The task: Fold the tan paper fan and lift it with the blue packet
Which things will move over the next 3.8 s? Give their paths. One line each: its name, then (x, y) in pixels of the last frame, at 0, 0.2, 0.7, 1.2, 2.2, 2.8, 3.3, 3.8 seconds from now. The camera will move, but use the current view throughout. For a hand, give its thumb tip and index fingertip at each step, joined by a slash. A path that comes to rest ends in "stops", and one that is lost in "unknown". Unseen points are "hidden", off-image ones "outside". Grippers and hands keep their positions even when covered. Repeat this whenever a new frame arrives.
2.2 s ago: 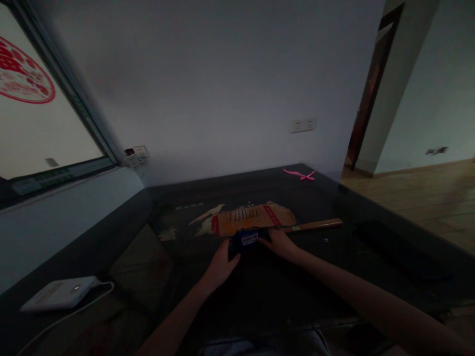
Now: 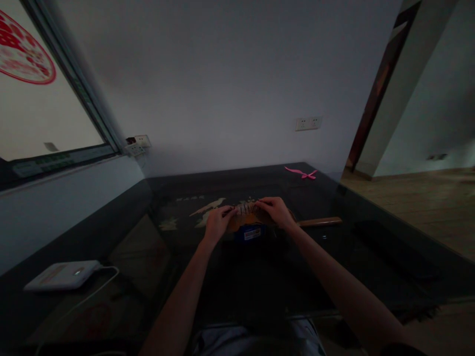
bunch of dark screws: (245, 208) (245, 208) (202, 214) (192, 242) (188, 243) (191, 242) (188, 243) (185, 244)
left hand: (236, 210)/(237, 212) (236, 210)/(237, 213) (203, 219)/(203, 223) (189, 243)/(190, 243) (185, 240)/(190, 238) (187, 241)/(190, 240) (184, 245)/(189, 238) (181, 243)/(189, 236)
right hand: (257, 204)/(255, 208) (257, 203)/(256, 207) (264, 198)/(261, 203) (235, 240)/(234, 244) (187, 244)/(189, 244) (195, 248)/(192, 244) (177, 270)/(178, 260) (185, 256)/(184, 247)

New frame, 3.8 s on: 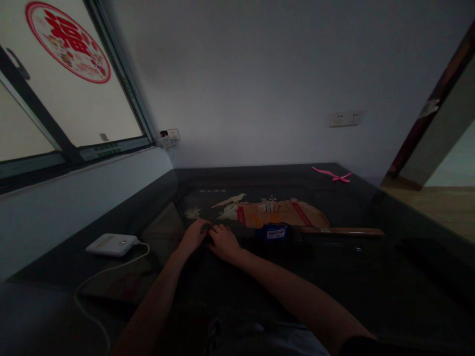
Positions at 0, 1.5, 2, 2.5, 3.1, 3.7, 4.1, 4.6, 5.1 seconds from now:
left hand: (205, 232)/(212, 226) (273, 211)/(273, 211) (271, 209)/(271, 212) (264, 200)/(266, 204) (207, 219)/(205, 226) (207, 227)/(203, 233) (206, 227)/(205, 230) (206, 228)/(206, 230) (207, 225)/(208, 227)
right hand: (209, 245)/(208, 236) (277, 212)/(273, 212) (276, 209)/(273, 210) (277, 204)/(274, 207) (242, 243)/(240, 248) (219, 230)/(218, 231) (216, 235)/(214, 236) (217, 233)/(216, 234) unknown

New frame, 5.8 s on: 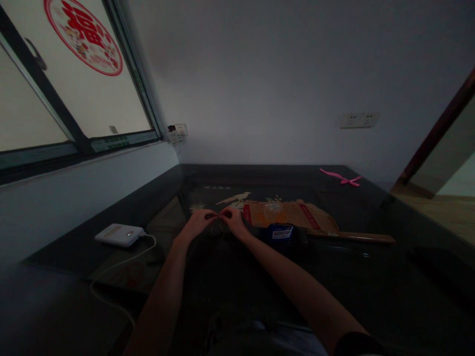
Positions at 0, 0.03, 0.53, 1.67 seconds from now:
right hand: (219, 217)/(219, 216) (219, 217)/(219, 217) (222, 224)/(217, 223) (306, 235)/(300, 230)

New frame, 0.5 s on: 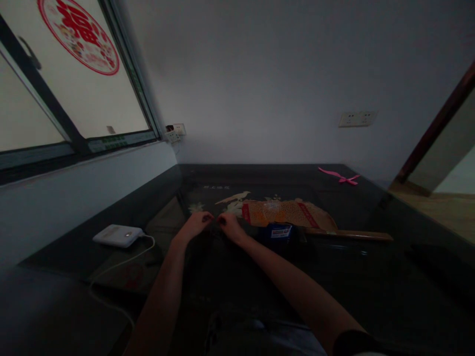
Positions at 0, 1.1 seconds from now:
right hand: (221, 224)/(216, 223) (305, 234)/(298, 229)

